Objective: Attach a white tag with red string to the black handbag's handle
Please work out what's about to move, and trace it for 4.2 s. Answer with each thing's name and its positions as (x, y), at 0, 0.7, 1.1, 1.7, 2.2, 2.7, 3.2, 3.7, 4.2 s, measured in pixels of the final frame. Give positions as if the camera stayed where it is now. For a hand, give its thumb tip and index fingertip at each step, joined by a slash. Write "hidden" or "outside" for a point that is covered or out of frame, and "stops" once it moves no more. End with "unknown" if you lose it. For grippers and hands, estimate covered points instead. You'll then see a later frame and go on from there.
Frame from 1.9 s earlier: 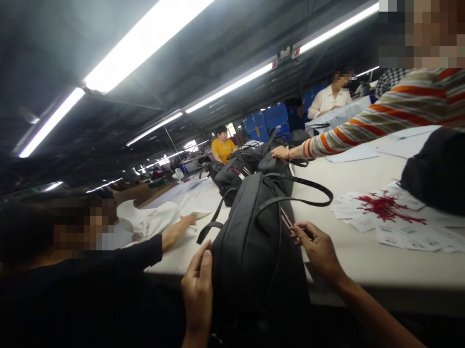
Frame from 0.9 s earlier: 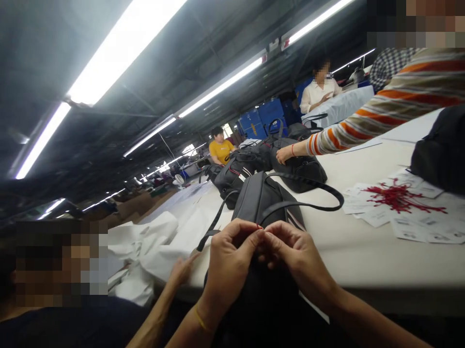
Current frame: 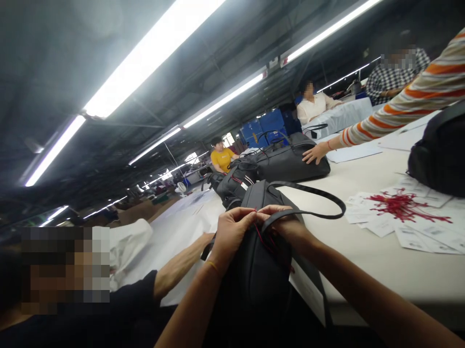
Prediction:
white tag with red string: (307, 288) (293, 254) (293, 255) (286, 270) (289, 272) (287, 272) (287, 272) (281, 276) (268, 267)
left hand: (259, 214)/(258, 213) (246, 191)/(244, 194) (248, 197)/(247, 199) (240, 207)/(240, 209) (245, 209)/(245, 207) (244, 208)/(246, 209) (243, 210)/(244, 208) (244, 214)/(243, 205) (248, 215)/(255, 212)
right hand: (255, 216)/(255, 218) (248, 203)/(249, 207) (249, 209)/(252, 217) (244, 218)/(247, 219) (241, 219)/(248, 227) (242, 218)/(247, 225) (244, 217)/(241, 207) (242, 216)/(242, 215) (242, 201)/(246, 202)

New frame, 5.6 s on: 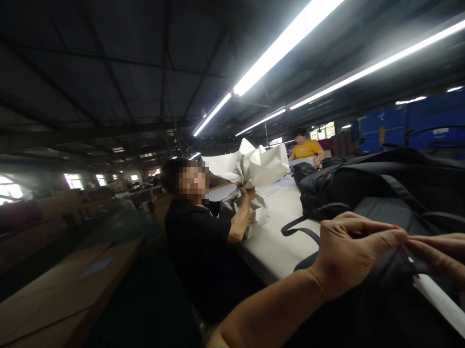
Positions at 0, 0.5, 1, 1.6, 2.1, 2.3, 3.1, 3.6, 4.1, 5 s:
white tag with red string: (439, 301) (451, 306) (450, 308) outside (456, 292) (462, 295) outside outside outside outside
left hand: (418, 235)/(407, 229) (433, 246)/(427, 234) (420, 254)/(424, 248) (411, 223)/(399, 231) (393, 231)/(384, 236) (399, 235)/(387, 244) (404, 244)/(424, 240) (396, 235)/(399, 240) (401, 241)/(389, 238) (394, 245)/(388, 245)

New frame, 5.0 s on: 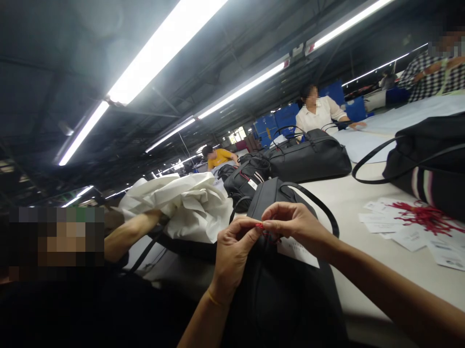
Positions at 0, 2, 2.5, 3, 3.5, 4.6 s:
white tag with red string: (297, 251) (289, 262) (294, 271) (253, 242) (298, 254) (332, 272)
left hand: (263, 226)/(262, 227) (249, 224)/(255, 221) (254, 243)/(257, 237) (248, 242)/(246, 238) (240, 241)/(234, 231) (274, 221)/(272, 224)
right hand: (262, 224)/(262, 223) (259, 235)/(255, 218) (260, 248)/(262, 246) (261, 243)/(261, 251) (357, 274)/(348, 277) (331, 259)/(316, 251)

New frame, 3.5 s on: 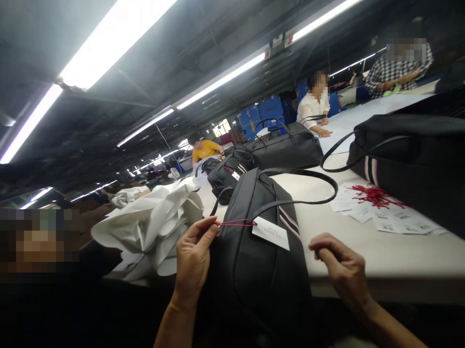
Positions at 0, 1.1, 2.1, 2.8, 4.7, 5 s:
black handbag: (258, 256) (258, 256) (258, 247) (257, 248) (282, 208) (281, 204)
white tag with red string: (270, 232) (297, 243) (305, 266) (301, 256) hidden hidden
left hand: (219, 226)/(214, 218) (250, 206)/(249, 210) (233, 197)/(235, 196) (218, 200)/(222, 206) (261, 230)/(261, 226) (261, 234)/(261, 229)
right hand: (316, 243)/(310, 246) (297, 234)/(288, 229) (300, 253)/(290, 247) (303, 247)/(292, 238) (313, 225)/(316, 214) (312, 233)/(313, 218)

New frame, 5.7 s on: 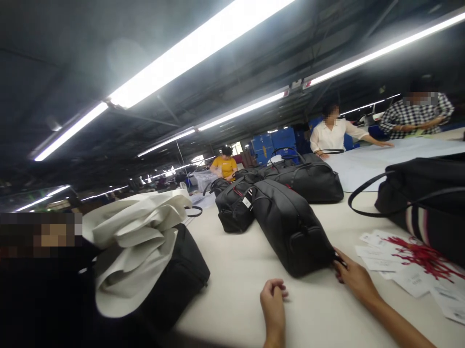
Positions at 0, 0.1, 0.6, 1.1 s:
left hand: (277, 290)/(283, 283) (272, 289)/(280, 285) (217, 304)/(225, 299) (215, 306)/(224, 296)
right hand: (335, 259)/(332, 249) (341, 270)/(334, 261) (409, 330)/(394, 324) (421, 319)/(416, 314)

